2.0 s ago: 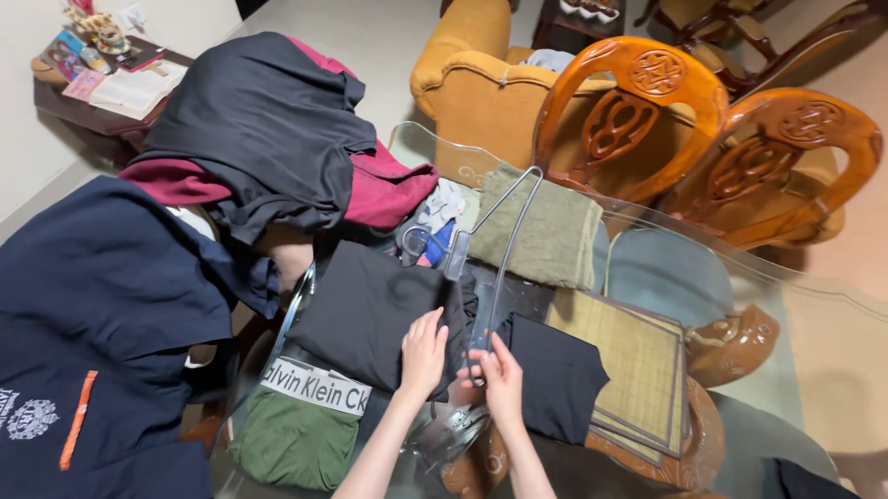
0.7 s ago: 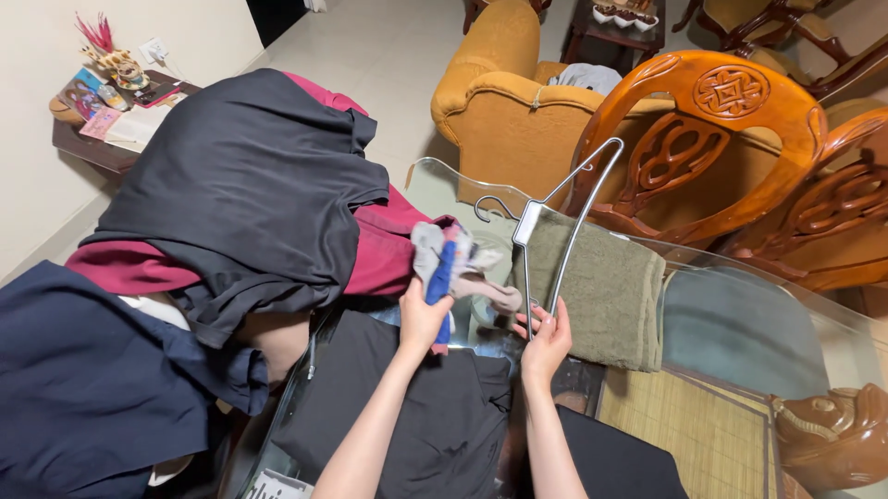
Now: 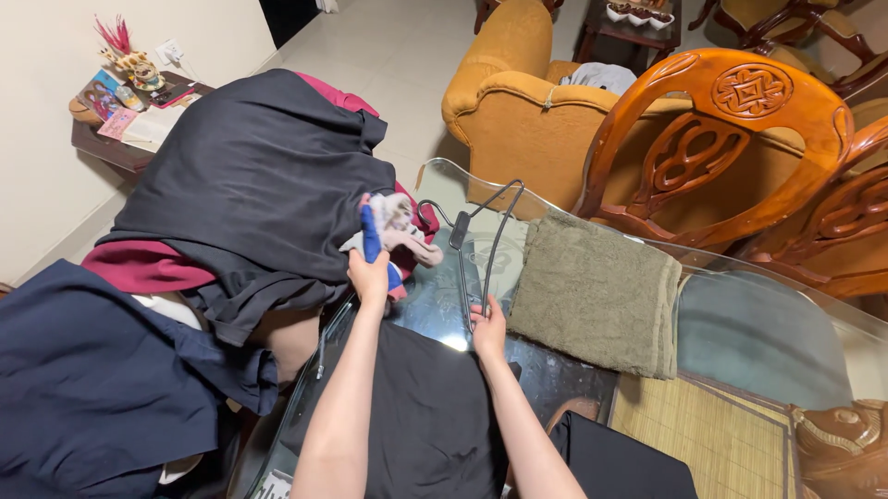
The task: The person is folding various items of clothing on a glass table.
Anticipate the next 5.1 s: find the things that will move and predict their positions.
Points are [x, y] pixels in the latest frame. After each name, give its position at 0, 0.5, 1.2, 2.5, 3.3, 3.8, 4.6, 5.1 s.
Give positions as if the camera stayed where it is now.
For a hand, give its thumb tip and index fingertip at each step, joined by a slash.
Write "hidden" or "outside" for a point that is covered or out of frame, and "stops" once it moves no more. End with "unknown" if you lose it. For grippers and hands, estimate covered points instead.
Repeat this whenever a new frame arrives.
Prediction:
gray wire clothes hanger: [481, 247] [493, 229] [508, 235] hidden hidden hidden hidden hidden
bundle of gray, blue and pink socks: [388, 238] [486, 247] [498, 282] stops
left hand: [389, 255]/[373, 252] [481, 282]/[464, 251] [512, 370]/[515, 348] unknown
right hand: [480, 317]/[488, 295] [479, 329]/[492, 305] [535, 425]/[534, 400] unknown

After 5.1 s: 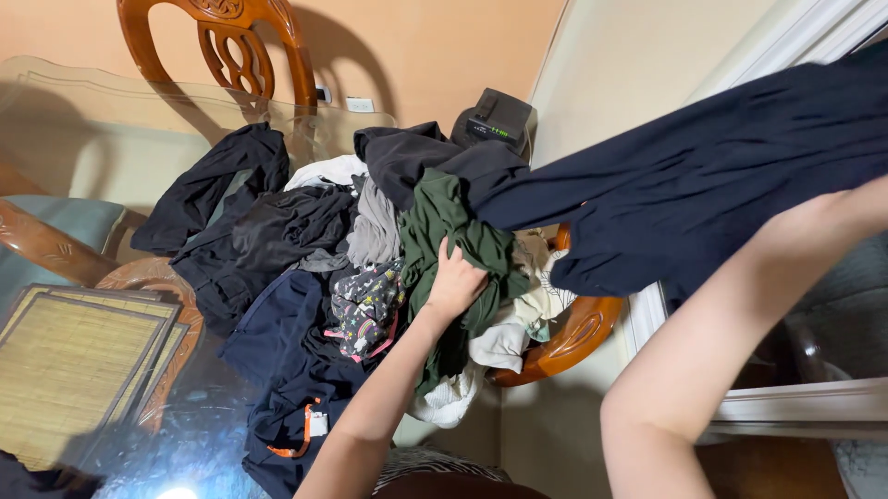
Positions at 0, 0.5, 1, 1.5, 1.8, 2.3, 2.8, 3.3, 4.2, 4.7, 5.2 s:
navy shorts with orange drawstring: [649, 213] [740, 156] [741, 168] outside [664, 293] outside outside hidden hidden hidden hidden
left hand: [485, 278]/[494, 258] [527, 265]/[529, 231] [558, 251]/[547, 198] [657, 235]/[630, 165] [511, 268]/[495, 203] outside outside unknown

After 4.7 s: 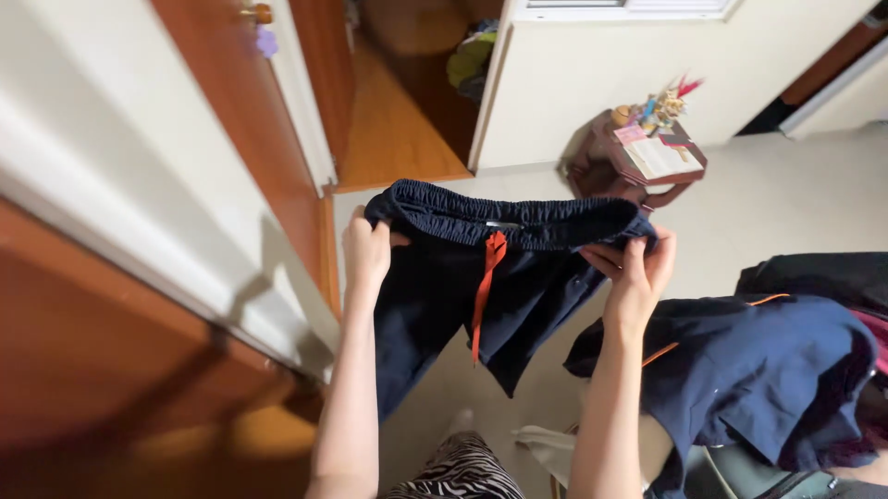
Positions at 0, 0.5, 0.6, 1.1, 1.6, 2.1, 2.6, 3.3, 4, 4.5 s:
navy shorts with orange drawstring: [486, 284] [596, 197] [620, 189] [701, 208] [696, 265] [762, 382] [644, 423] [696, 370] [719, 377] [719, 377]
left hand: [386, 209]/[378, 216] [534, 80]/[540, 84] [569, 70]/[571, 75] [766, 62]/[743, 59] outside outside [805, 419]/[875, 446] [769, 294]/[800, 310] [610, 382]/[642, 410] outside
right hand: [636, 234]/[637, 230] [739, 185]/[760, 180] [781, 182]/[796, 187] [782, 268]/[769, 280] [753, 319]/[762, 339] outside [795, 471]/outside [742, 287]/[786, 307] [606, 374]/[638, 404] outside

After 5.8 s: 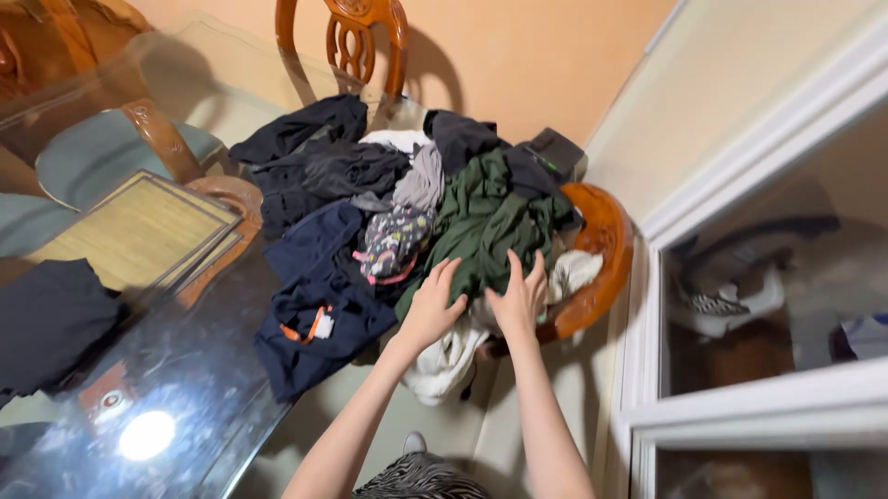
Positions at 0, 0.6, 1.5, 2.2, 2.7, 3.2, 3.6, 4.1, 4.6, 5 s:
dark green T-shirt: [493, 243] [500, 237] [335, 268] [132, 446] [34, 478] [21, 450] [7, 441] outside [40, 435] outside
left hand: [463, 299]/[454, 258] [471, 255]/[461, 219] [276, 275]/[292, 245] outside outside outside outside outside outside outside
right hand: [486, 290]/[508, 252] [550, 213]/[540, 184] [403, 218]/[397, 193] outside outside/[32, 473] [42, 386]/[31, 387] outside outside outside outside

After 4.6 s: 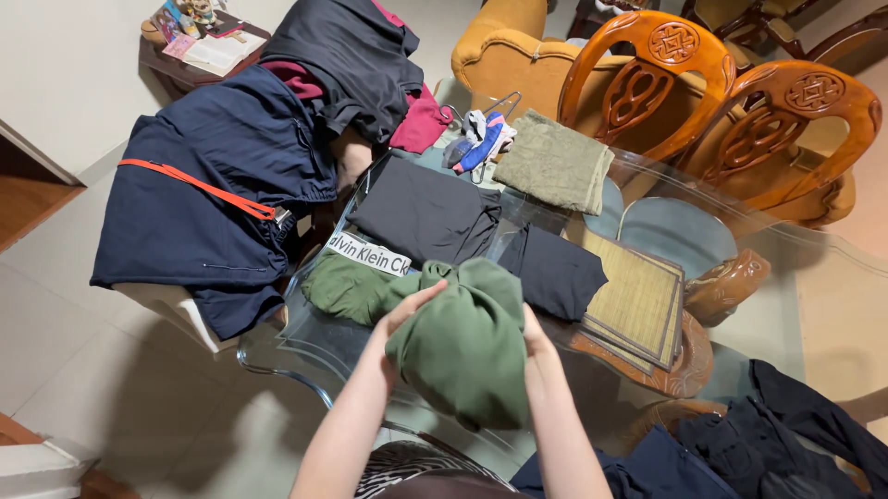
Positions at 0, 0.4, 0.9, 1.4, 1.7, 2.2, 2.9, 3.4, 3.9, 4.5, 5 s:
dark green T-shirt: [461, 340] [462, 280] [475, 326] [468, 295] [470, 286] [439, 263] [495, 283] [438, 280] [460, 307] [467, 325] [478, 311]
left hand: [434, 278]/[458, 288] [393, 229]/[416, 235] [502, 308]/[500, 288] [471, 226]/[489, 232] [524, 289]/[537, 271] [364, 211]/[368, 190] [451, 294]/[444, 289] [447, 248]/[440, 241] [429, 268]/[453, 279] [523, 367]/[526, 348] [524, 326]/[508, 309]
right hand: [498, 293]/[481, 289] [536, 294]/[514, 274] [493, 247]/[497, 222] [531, 256]/[530, 234] [483, 267]/[469, 253] [616, 237]/[614, 241] [525, 194]/[542, 168] [477, 286]/[471, 270] [520, 273]/[511, 260] [487, 382]/[478, 378] [486, 369]/[480, 352]

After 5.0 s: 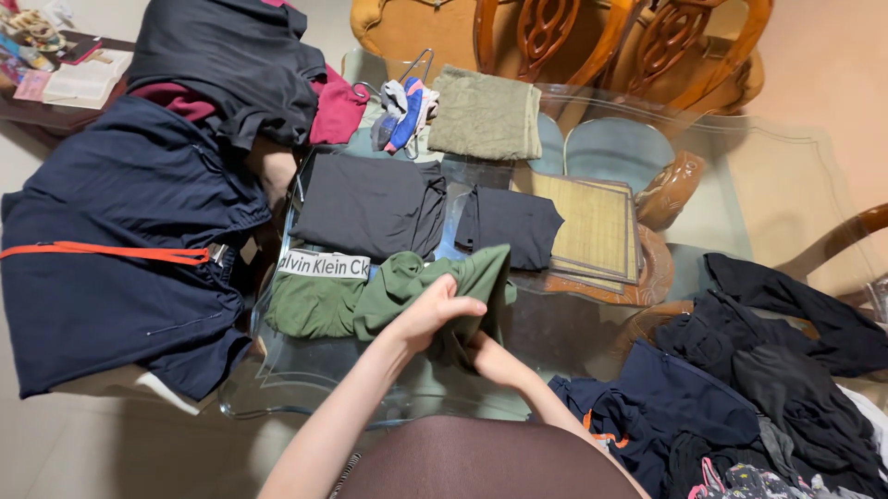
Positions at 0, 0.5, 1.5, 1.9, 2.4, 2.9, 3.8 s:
dark green T-shirt: [437, 298] [478, 277] [485, 229] [461, 226] [494, 195] [460, 186] [519, 185]
left hand: [481, 306]/[463, 292] [513, 264]/[505, 250] [466, 191]/[479, 170] [502, 146]/[513, 138] [475, 145]/[492, 131] [490, 79]/[494, 95] [408, 98]/[405, 70]
right hand: [462, 348]/[454, 332] [464, 314]/[452, 307] [595, 185]/[582, 164] [541, 209]/[567, 143] [559, 129]/[576, 121] [487, 97]/[484, 82] [730, 8]/[728, 7]

